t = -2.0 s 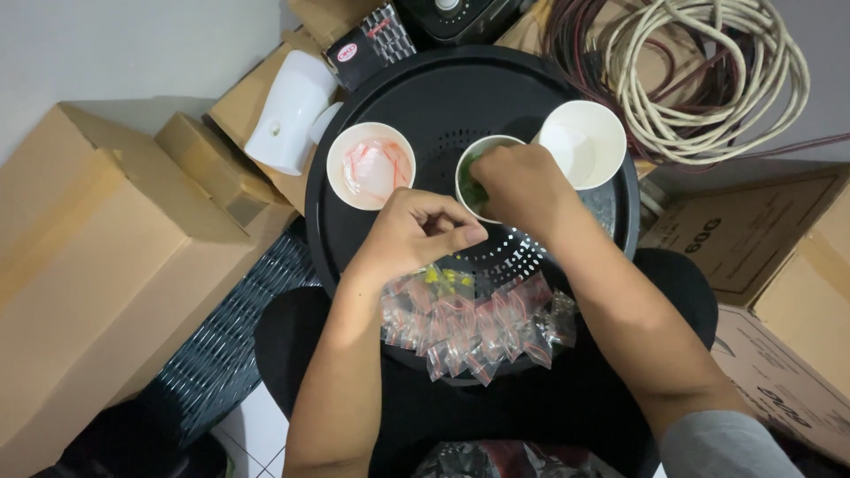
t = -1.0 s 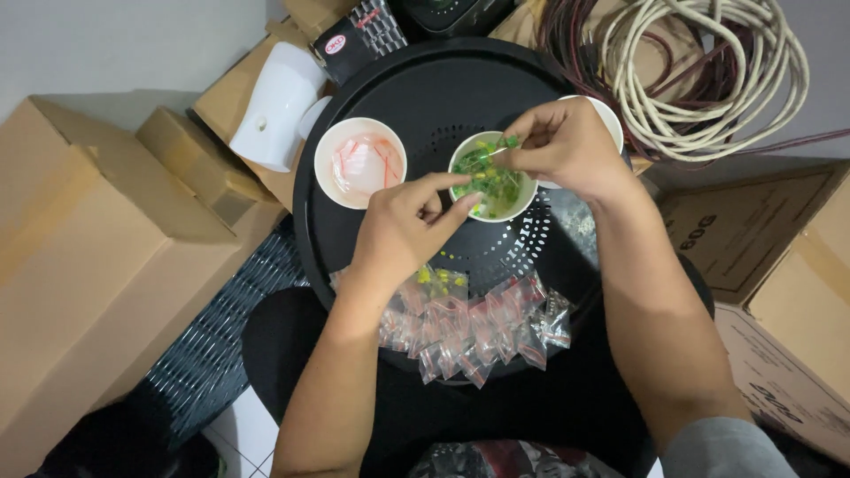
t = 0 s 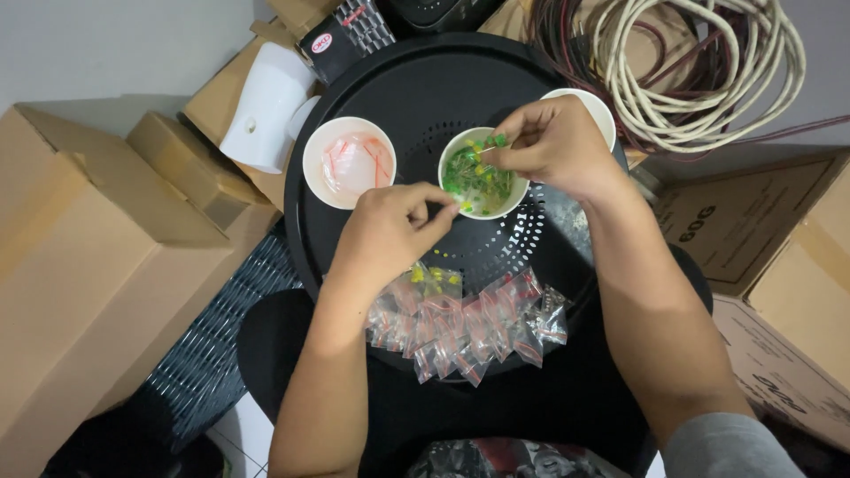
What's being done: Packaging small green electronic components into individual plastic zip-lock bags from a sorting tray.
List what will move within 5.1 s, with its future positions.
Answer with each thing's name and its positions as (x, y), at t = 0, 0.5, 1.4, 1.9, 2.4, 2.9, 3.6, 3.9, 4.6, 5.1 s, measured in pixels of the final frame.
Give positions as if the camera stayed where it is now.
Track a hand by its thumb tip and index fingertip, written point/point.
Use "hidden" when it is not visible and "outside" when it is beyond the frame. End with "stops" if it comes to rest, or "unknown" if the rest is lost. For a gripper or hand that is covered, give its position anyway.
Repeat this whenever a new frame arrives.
left hand: (453, 211)/(454, 206) (442, 258)/(430, 271) (465, 188)/(456, 176) (461, 193)/(463, 186) (452, 257)/(442, 264) (461, 209)/(453, 212) (456, 185)/(457, 181) (453, 186)/(456, 184) (453, 263)/(447, 274) (471, 255)/(452, 274)
right hand: (492, 162)/(494, 145) (491, 163)/(491, 146) (471, 168)/(475, 155) (476, 165)/(483, 156) (480, 162)/(486, 149) (480, 164)/(486, 150) (472, 165)/(480, 154) (472, 163)/(481, 153) (474, 149)/(497, 153) (472, 155)/(500, 161)

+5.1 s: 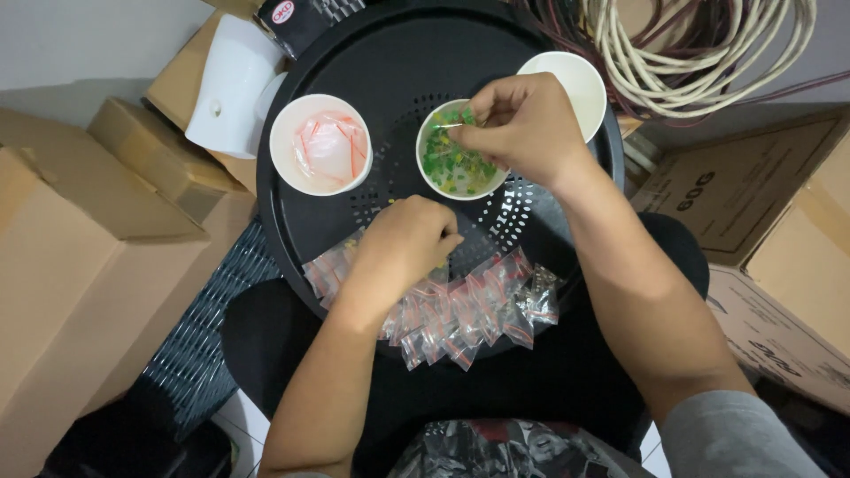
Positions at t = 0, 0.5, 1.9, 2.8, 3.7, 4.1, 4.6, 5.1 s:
small clear zip-lock bag: hidden hidden (316, 151) (384, 164) (421, 165) (418, 170) (408, 163) (416, 146)
left hand: (456, 237)/(436, 258) (444, 217)/(443, 213) (237, 136)/(252, 126) (422, 242)/(375, 150) (414, 161)/(425, 151) (416, 164)/(408, 159) (414, 159)/(398, 154) (422, 164)/(417, 125)
right hand: (450, 130)/(479, 136) (450, 164)/(464, 142) (351, 157)/(351, 157) (414, 172)/(398, 167) (438, 167)/(433, 116) (441, 159)/(440, 148) (435, 166)/(423, 140) (430, 153)/(425, 123)

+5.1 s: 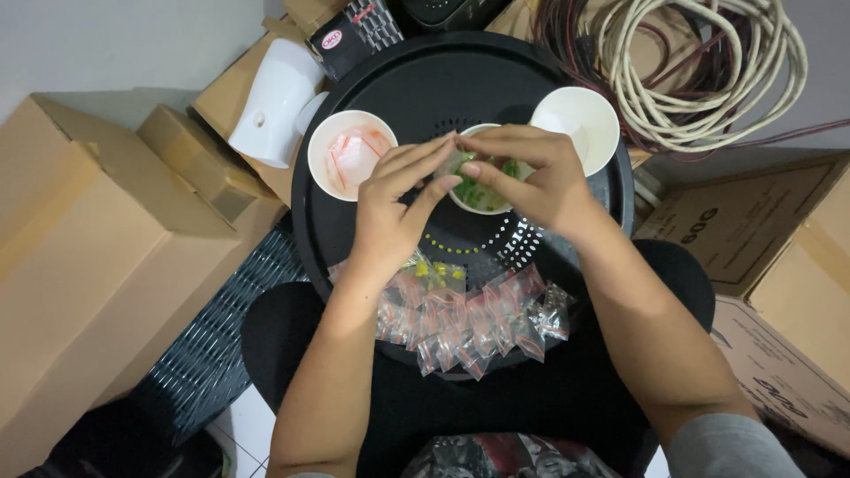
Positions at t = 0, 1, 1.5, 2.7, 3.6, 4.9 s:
small clear zip-lock bag: (452, 159) (453, 171) (447, 175) (378, 179) (424, 185) (397, 172)
left hand: (456, 176)/(455, 140) (456, 176)/(449, 160) (461, 182)/(452, 158) (373, 176)/(389, 145) (452, 199)/(429, 160) (418, 181)/(396, 149)
right hand: (464, 167)/(461, 139) (466, 167)/(459, 156) (464, 170)/(457, 159) (430, 224)/(425, 232) (475, 173)/(468, 161) (451, 239)/(424, 231)

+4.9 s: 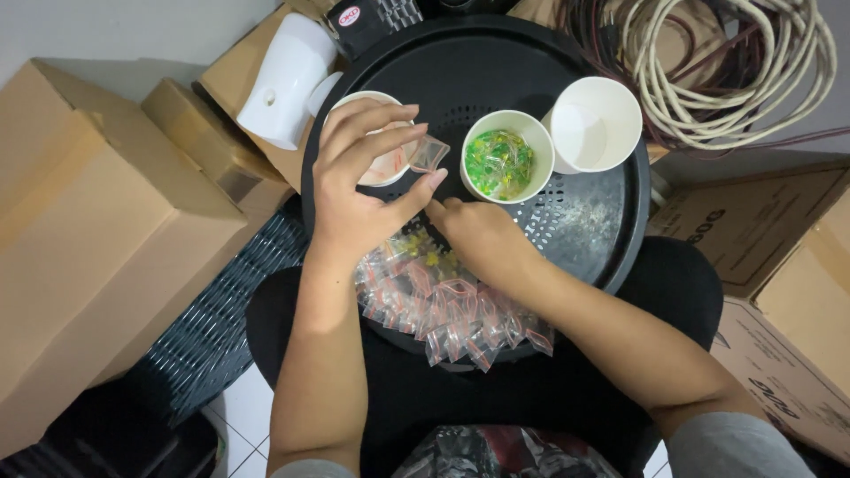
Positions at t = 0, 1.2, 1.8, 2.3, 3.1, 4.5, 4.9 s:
small clear zip-lock bag: (426, 154) (427, 163) (416, 166) (417, 162) (452, 168) (424, 143) (450, 156)
left hand: (446, 164)/(428, 129) (427, 157)/(436, 127) (398, 145)/(426, 113) (416, 153)/(431, 118) (475, 187)/(460, 144) (412, 139)/(414, 97) (472, 182)/(455, 129)
right hand: (466, 228)/(439, 218) (491, 153)/(486, 143) (452, 226)/(446, 219) (437, 226)/(443, 223) (484, 168)/(481, 155) (439, 211)/(435, 198) (522, 139)/(512, 129)

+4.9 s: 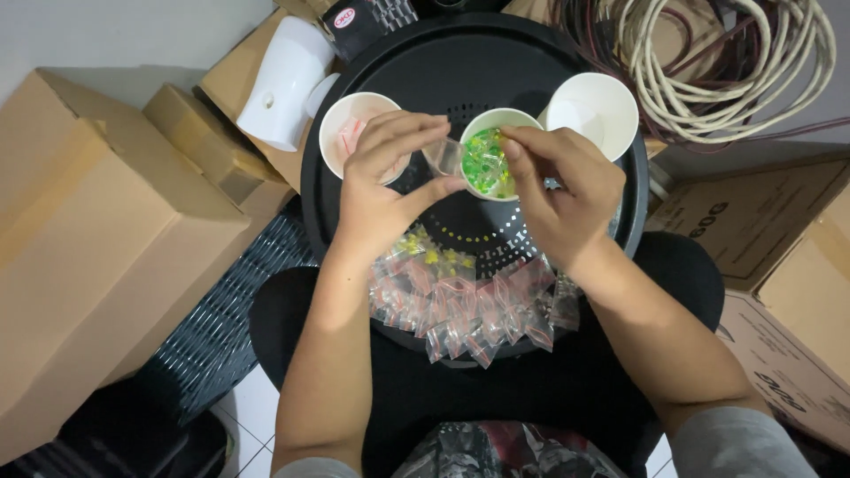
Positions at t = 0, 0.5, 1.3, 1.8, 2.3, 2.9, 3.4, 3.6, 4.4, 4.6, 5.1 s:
small clear zip-lock bag: (442, 155) (434, 142) (433, 139) (443, 117) (439, 121) (458, 118) (488, 138) (489, 138) (451, 190) (445, 199) (429, 208)
left hand: (464, 181)/(446, 129) (415, 145)/(398, 75) (404, 142)/(412, 83) (467, 175)/(438, 110) (459, 164)/(420, 99) (458, 161)/(435, 106) (466, 173)/(447, 110) (468, 179)/(452, 113) (424, 193)/(455, 151) (435, 223)/(461, 160) (425, 248)/(452, 172)
right hand: (513, 138)/(502, 128) (499, 137)/(489, 124) (461, 180)/(454, 169) (471, 159)/(465, 160) (479, 149)/(475, 150) (478, 151)/(474, 153) (486, 155)/(482, 158) (474, 154)/(476, 163) (475, 181)/(459, 186) (473, 191)/(455, 202) (473, 171)/(446, 180)

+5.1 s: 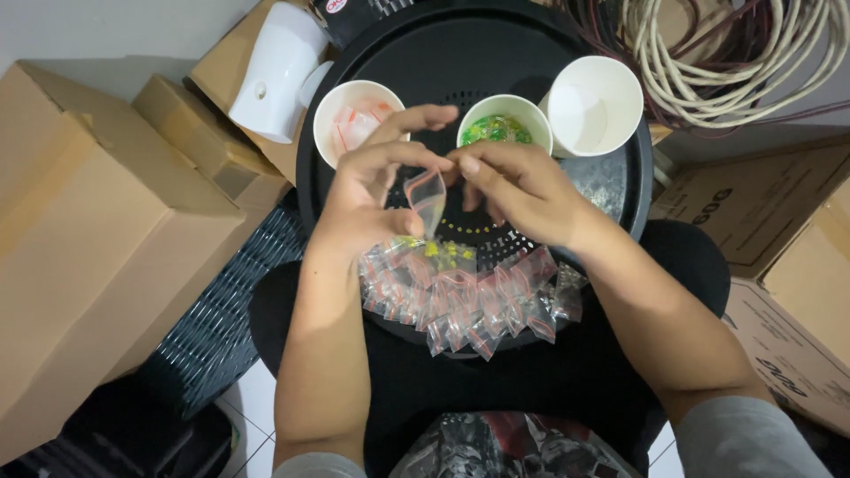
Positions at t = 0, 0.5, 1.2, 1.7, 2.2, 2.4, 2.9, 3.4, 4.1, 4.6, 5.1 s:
small clear zip-lock bag: (426, 202) (426, 170) (426, 164) (429, 161) (422, 150) (422, 152) (441, 168) (430, 155) (429, 154) (446, 163) (438, 159)
yellow LED: hidden hidden (505, 124) (469, 143) hidden hidden hidden hidden hidden hidden hidden
left hand: (422, 244)/(450, 163) (457, 202)/(429, 137) (459, 190)/(429, 136) (461, 182)/(435, 133) (449, 168)/(421, 115) (449, 171)/(421, 118) (475, 193)/(451, 137) (459, 173)/(432, 123) (456, 173)/(431, 123) (481, 183)/(460, 134) (471, 178)/(446, 128)
right hand: (472, 163)/(443, 172) (461, 239)/(467, 233) (506, 137)/(512, 114) (481, 155)/(471, 140) (462, 235)/(466, 238) (456, 228)/(455, 228) (492, 155)/(485, 145) (483, 166)/(470, 148) (459, 232)/(465, 231) (513, 136)/(512, 122) (514, 140)/(509, 130)

